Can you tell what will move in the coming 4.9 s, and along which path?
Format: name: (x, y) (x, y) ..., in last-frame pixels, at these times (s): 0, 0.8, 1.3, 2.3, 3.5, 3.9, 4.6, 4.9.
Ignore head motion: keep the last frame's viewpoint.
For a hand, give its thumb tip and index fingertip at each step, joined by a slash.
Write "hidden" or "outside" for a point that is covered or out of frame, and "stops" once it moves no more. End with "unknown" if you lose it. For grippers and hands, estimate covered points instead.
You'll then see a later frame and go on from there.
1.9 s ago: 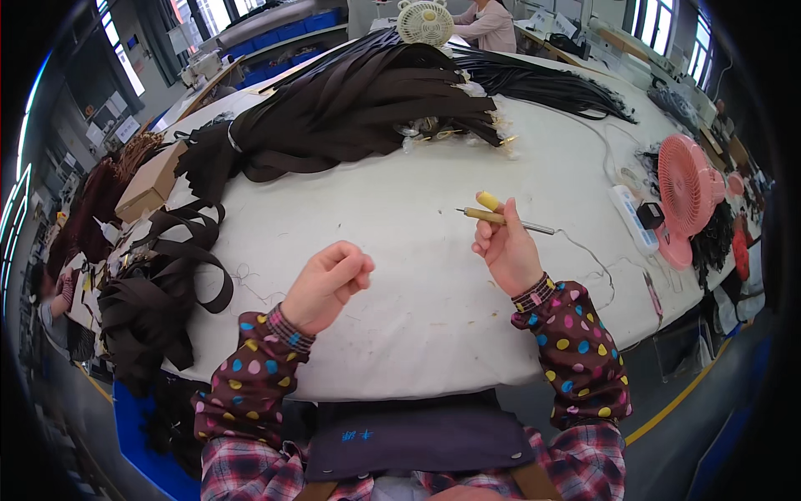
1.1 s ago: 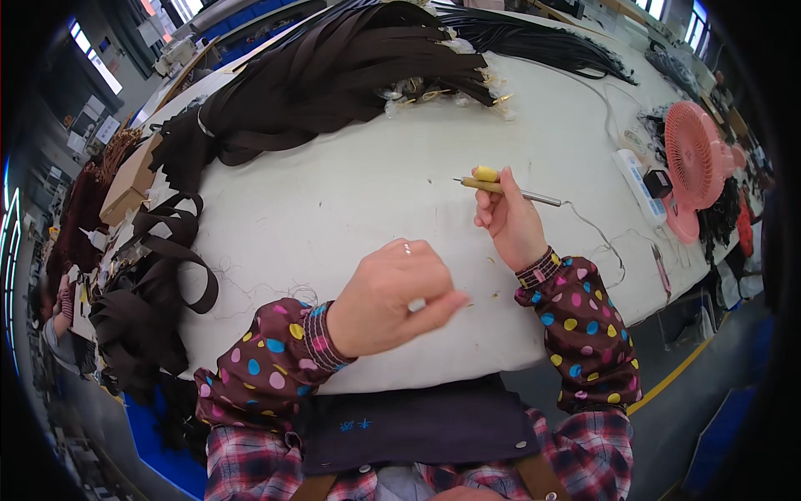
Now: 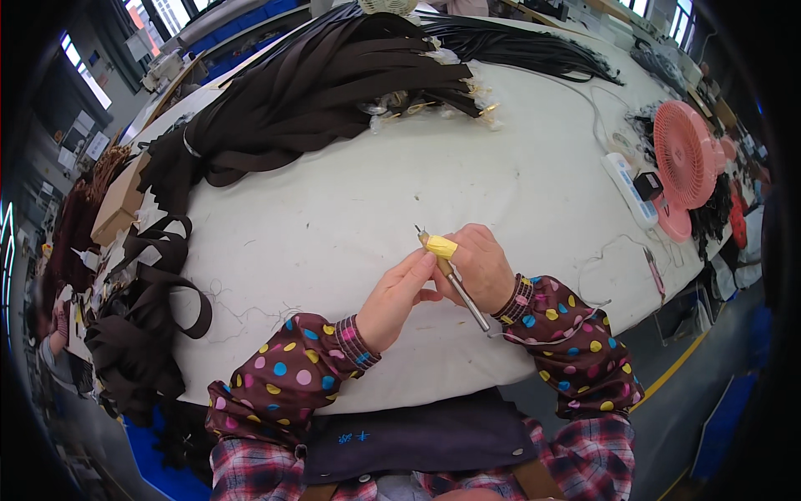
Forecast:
corded heat pen with tan grip: (451, 276) (408, 240) (428, 250) (439, 254) (442, 261) stops
small pink thread snips: (655, 272) (655, 272) (655, 272) (670, 305) hidden (464, 214) (463, 215) (469, 210)
left hand: (426, 255)/(449, 251) (390, 224)/(391, 217) (423, 230)/(420, 225) (442, 239)/(428, 237) (451, 250)/(431, 246) (452, 251)/(430, 246) (451, 251)/(431, 245) (445, 251)/(440, 242)
right hand: (434, 264)/(431, 241) (525, 353)/(501, 330) (663, 280)/(673, 275) (675, 314)/(678, 298) unknown

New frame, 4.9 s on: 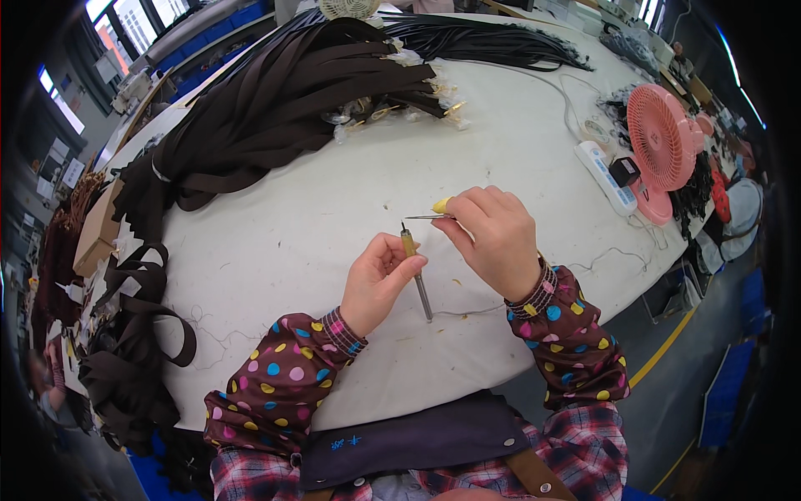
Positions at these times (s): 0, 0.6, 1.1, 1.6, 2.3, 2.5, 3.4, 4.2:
small pink thread snips: (438, 217) (493, 237) (468, 225) (441, 229) (441, 230) (438, 232) (432, 234) (431, 234)
left hand: (418, 260)/(412, 251) (410, 255)/(417, 244) (418, 263)/(416, 254) (426, 269)/(418, 260) (429, 269)/(418, 259) stops
right hand: (440, 222)/(449, 214) (499, 237)/(503, 232) (481, 225)/(487, 220) (462, 227)/(463, 226) (466, 228)/(464, 227) (466, 233)/(458, 229) stops

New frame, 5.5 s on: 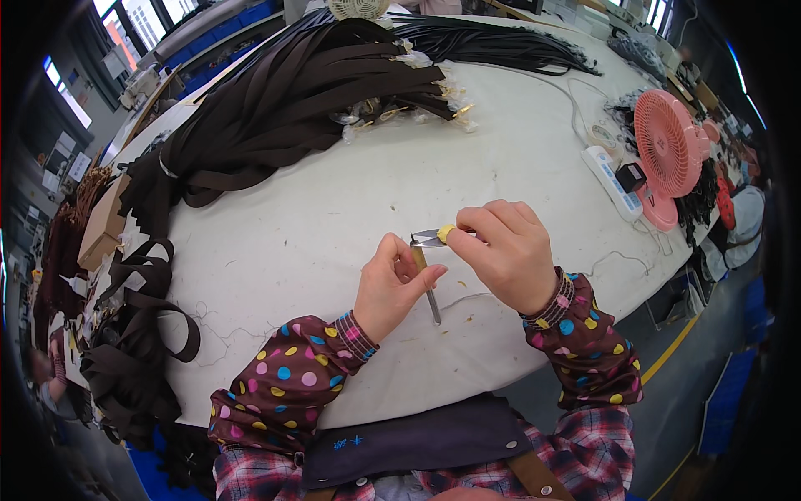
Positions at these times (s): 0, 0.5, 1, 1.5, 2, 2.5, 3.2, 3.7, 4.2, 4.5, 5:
corded heat pen with tan grip: (425, 277) (412, 275) (408, 261) (409, 263) (410, 265) (415, 273) (418, 277) (433, 283) stops
small pink thread snips: (438, 237) (474, 247) (438, 237) (437, 239) (436, 239) (429, 245) (449, 226) (476, 232) (448, 241) (453, 236) (442, 247)
left hand: (440, 266)/(409, 263) (421, 255)/(421, 263) (414, 259)/(414, 261) (418, 260)/(415, 261) (415, 259)/(416, 260) (417, 260)/(425, 259) (417, 262)/(430, 250) (427, 268)/(437, 253) (429, 271)/(434, 261) stops
right hand: (465, 243)/(461, 239) (486, 242)/(486, 241) (459, 243)/(457, 235) (454, 246)/(452, 238) (454, 247)/(454, 243) (448, 251)/(447, 244) (461, 235)/(460, 228) (496, 234)/(494, 232) (469, 248)/(463, 239) (471, 239)/(466, 234) (458, 252)/(457, 247)

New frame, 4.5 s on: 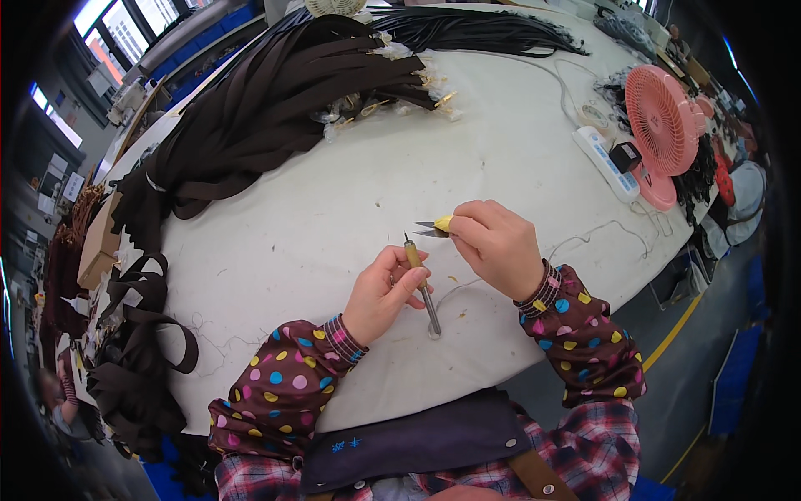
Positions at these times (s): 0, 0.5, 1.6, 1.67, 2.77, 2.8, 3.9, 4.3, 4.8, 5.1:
corded heat pen with tan grip: (422, 282) (424, 281) (424, 287) (423, 287) (428, 295) (429, 294) (427, 289) (409, 261) (451, 274) (455, 279)
small pink thread snips: (439, 229) (429, 242) (447, 227) (454, 226) (436, 250) (434, 250) (460, 234) (662, 249) (560, 250) (478, 245)
left hand: (418, 269)/(422, 259) (419, 268)/(428, 256) (417, 270)/(430, 255) (415, 268)/(430, 255) (422, 273)/(435, 262) (422, 273)/(435, 262) (426, 274)/(425, 269) (405, 241)/(407, 234) (458, 267)/(442, 259) (463, 271)/(446, 264)
right hand: (459, 232)/(453, 226) (446, 245)/(444, 241) (463, 231)/(459, 225) (471, 231)/(467, 223) (458, 250)/(453, 244) (455, 251)/(451, 247) (476, 236)/(474, 231) (658, 251)/(663, 244) (571, 255)/(574, 247) (504, 256)/(501, 246)

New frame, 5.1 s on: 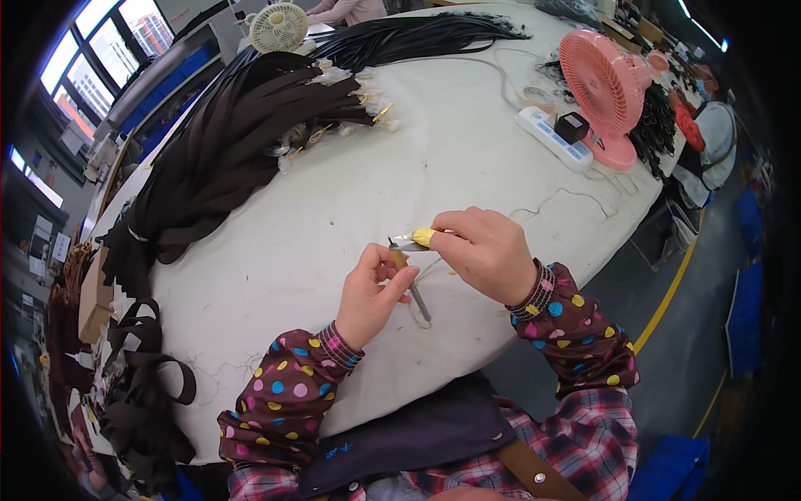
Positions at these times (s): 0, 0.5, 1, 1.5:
left hand: (413, 269)/(397, 265) (414, 270)/(396, 268) (413, 270)/(399, 268) (408, 271)/(411, 256)

